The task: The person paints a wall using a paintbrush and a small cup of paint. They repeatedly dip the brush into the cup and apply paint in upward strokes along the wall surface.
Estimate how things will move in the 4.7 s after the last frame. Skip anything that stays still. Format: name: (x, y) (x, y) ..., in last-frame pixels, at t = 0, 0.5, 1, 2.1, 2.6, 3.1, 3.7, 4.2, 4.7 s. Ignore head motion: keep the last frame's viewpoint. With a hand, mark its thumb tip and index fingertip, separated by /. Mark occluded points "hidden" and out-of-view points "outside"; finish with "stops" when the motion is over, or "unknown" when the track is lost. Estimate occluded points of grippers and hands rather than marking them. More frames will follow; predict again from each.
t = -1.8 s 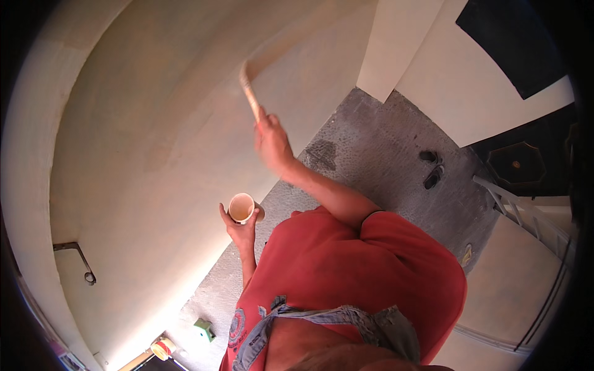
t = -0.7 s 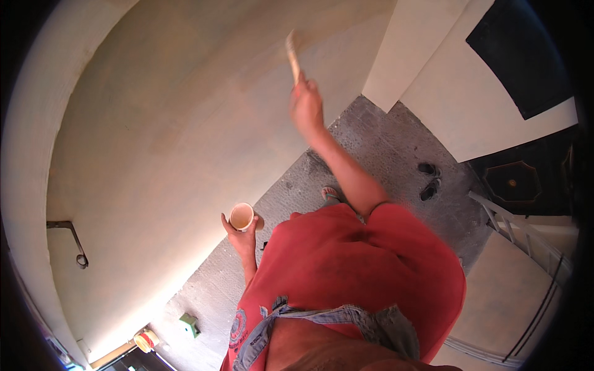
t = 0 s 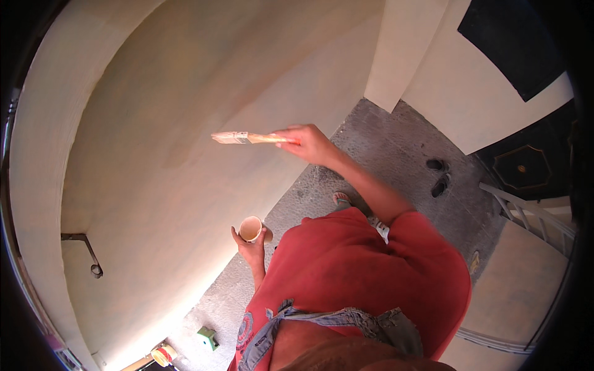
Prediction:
wooden paintbrush with orange handle tip: (254, 138) (308, 76) (363, 49) (225, 198) (238, 147) (323, 60) (372, 26) (280, 117) (271, 124)
small cup of paint: (251, 229) (257, 234) (268, 236) (257, 260) (258, 257) (263, 242) (270, 230) (266, 236) (266, 241)
left hand: (265, 229)/(231, 227) (272, 233)/(237, 231) (283, 237)/(246, 234) (271, 261)/(238, 257) (272, 257)/(240, 256) (279, 241)/(243, 240) (285, 231)/(249, 228) (281, 237)/(246, 234) (281, 242)/(247, 237)
right hand: (278, 146)/(270, 134) (328, 80)/(325, 72) (377, 62)/(377, 54) (248, 215)/(240, 201) (262, 149)/(255, 141) (343, 70)/(341, 61) (376, 40)/(376, 31) (291, 144)/(291, 126) (293, 127)/(284, 118)

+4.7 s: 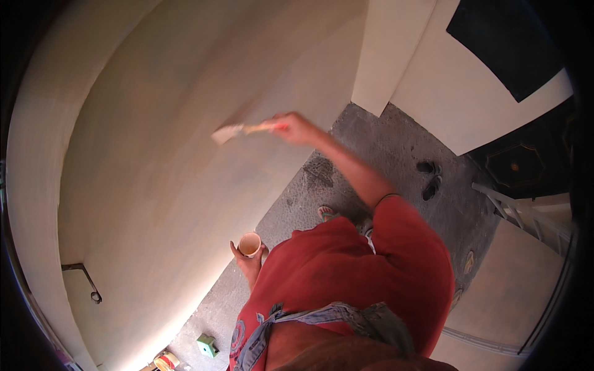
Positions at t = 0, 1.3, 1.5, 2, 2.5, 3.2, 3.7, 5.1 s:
wooden paintbrush with orange handle tip: (250, 129) (382, 13) (375, 9) (329, 59) (286, 125) (361, 34) (356, 24) (202, 189)
small cup of paint: (249, 245) (246, 252) (246, 256) (246, 245) (240, 247) (237, 256) (235, 260) (234, 274)
left hand: (264, 246)/(230, 242) (260, 252)/(226, 252) (262, 256)/(226, 256) (262, 247)/(226, 242) (257, 250)/(220, 243) (252, 257)/(217, 252) (251, 261)/(215, 259) (245, 272)/(216, 274)
right hand: (271, 131)/(263, 122) (384, 18)/(385, 19) (376, 17)/(378, 17) (331, 77)/(334, 65) (305, 133)/(301, 123) (369, 43)/(372, 39) (353, 32)/(356, 29) (228, 195)/(216, 188)

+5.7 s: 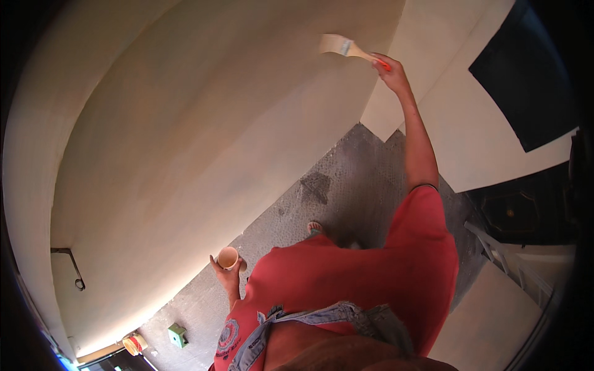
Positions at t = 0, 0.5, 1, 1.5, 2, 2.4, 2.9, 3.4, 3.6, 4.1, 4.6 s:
wooden paintbrush with orange handle tip: (355, 50) (396, 35) (413, 33) (390, 29) (310, 74) (210, 169) (161, 255) (221, 123) (267, 75) (354, 22) (402, 9)
small cup of paint: (227, 258) (232, 265) (233, 268) (237, 262) (234, 256) (224, 272) (218, 274) (222, 272) (227, 268) (238, 254) (243, 245)
left hand: (241, 260)/(210, 255) (245, 265)/(212, 262) (247, 268)/(213, 265) (251, 264)/(218, 259) (247, 259)/(216, 251) (236, 275)/(207, 267) (229, 278)/(202, 270) (234, 274)/(207, 269) (239, 270)/(210, 265) (251, 255)/(220, 252) (256, 247)/(224, 243)
right hand: (373, 61)/(370, 55) (409, 47)/(408, 43) (418, 41)/(419, 38) (390, 41)/(392, 37) (311, 97)/(318, 82) (221, 199)/(223, 178) (185, 265)/(177, 253) (251, 127)/(249, 115) (299, 80)/(297, 71) (377, 31)/(375, 27) (415, 25)/(417, 22)

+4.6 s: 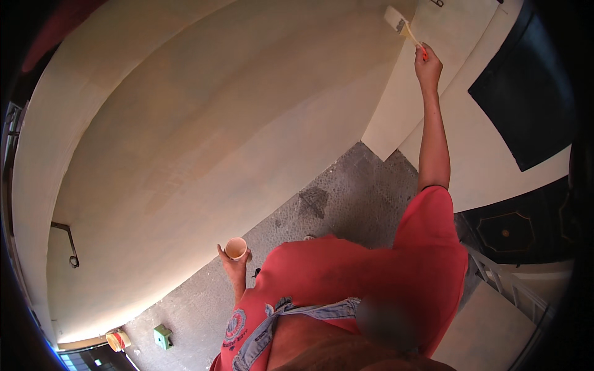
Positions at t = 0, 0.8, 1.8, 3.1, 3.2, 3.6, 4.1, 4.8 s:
wooden paintbrush with orange handle tip: (407, 31) (243, 102) (194, 250) (209, 161) (199, 141) (247, 85) (348, 27) (394, 20)
small cup of paint: (236, 249) (218, 254) (203, 249) (165, 207) (161, 203) (170, 224) (187, 246) (205, 243)
left hand: (249, 251)/(218, 245) (231, 259)/(201, 246) (219, 255)/(171, 236) (187, 210)/(132, 197) (181, 203)/(124, 195) (189, 225)/(136, 216) (203, 250)/(155, 241) (221, 247)/(172, 238)
right hand: (418, 46)/(420, 43) (251, 126)/(258, 112) (201, 246)/(206, 241) (239, 164)/(237, 153) (232, 148)/(228, 136) (281, 97)/(281, 84) (373, 40)/(375, 35) (413, 34)/(414, 31)

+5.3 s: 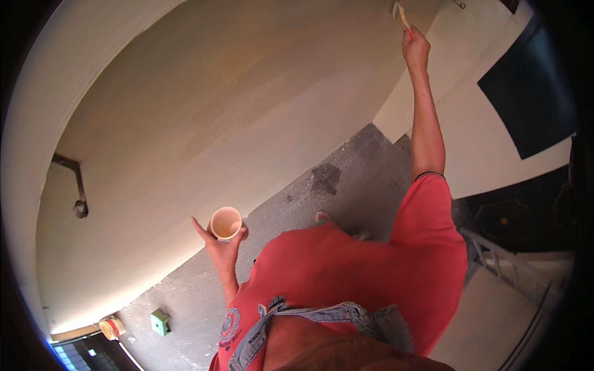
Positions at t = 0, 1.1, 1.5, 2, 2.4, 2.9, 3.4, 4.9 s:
wooden paintbrush with orange handle tip: (403, 19) (150, 198) (239, 106) (372, 38) (417, 27) (429, 19) (363, 30) (162, 175)
small cup of paint: (226, 224) (201, 248) (201, 250) (238, 218) (253, 205) (254, 204) (235, 232) (180, 282)
left hand: (242, 229)/(191, 219) (215, 254)/(172, 239) (216, 254)/(173, 242) (253, 224)/(204, 209) (271, 213)/(219, 193) (270, 212)/(220, 194) (251, 240)/(202, 221) (193, 288)/(157, 274)
right hand: (404, 29)/(405, 26) (177, 213)/(171, 200) (269, 112)/(269, 101) (391, 49)/(389, 47) (430, 38)/(428, 38) (435, 29)/(435, 29) (363, 42)/(366, 39) (187, 186)/(190, 175)

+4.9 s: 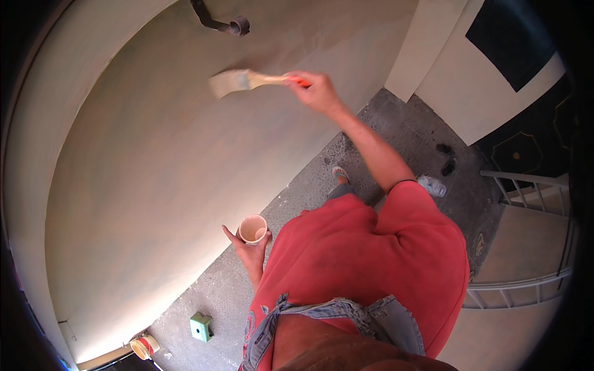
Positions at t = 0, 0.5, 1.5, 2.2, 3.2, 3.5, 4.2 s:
wooden paintbrush with orange handle tip: (257, 80) (330, 36) (327, 52) (316, 80) (275, 109) (245, 147) (242, 125)
small cup of paint: (252, 229) (255, 201) (266, 187) (264, 193) (262, 192) (261, 198) (273, 190)
left hand: (268, 232)/(221, 227) (271, 206)/(225, 197) (281, 192)/(237, 179) (279, 198)/(236, 183) (277, 199)/(234, 184) (274, 204)/(234, 189) (288, 195)/(245, 185)
right hand: (287, 84)/(287, 77) (351, 42)/(351, 39) (327, 71)/(333, 63) (333, 99)/(333, 92) (283, 135)/(285, 116) (269, 159)/(265, 147) (263, 126)/(265, 123)

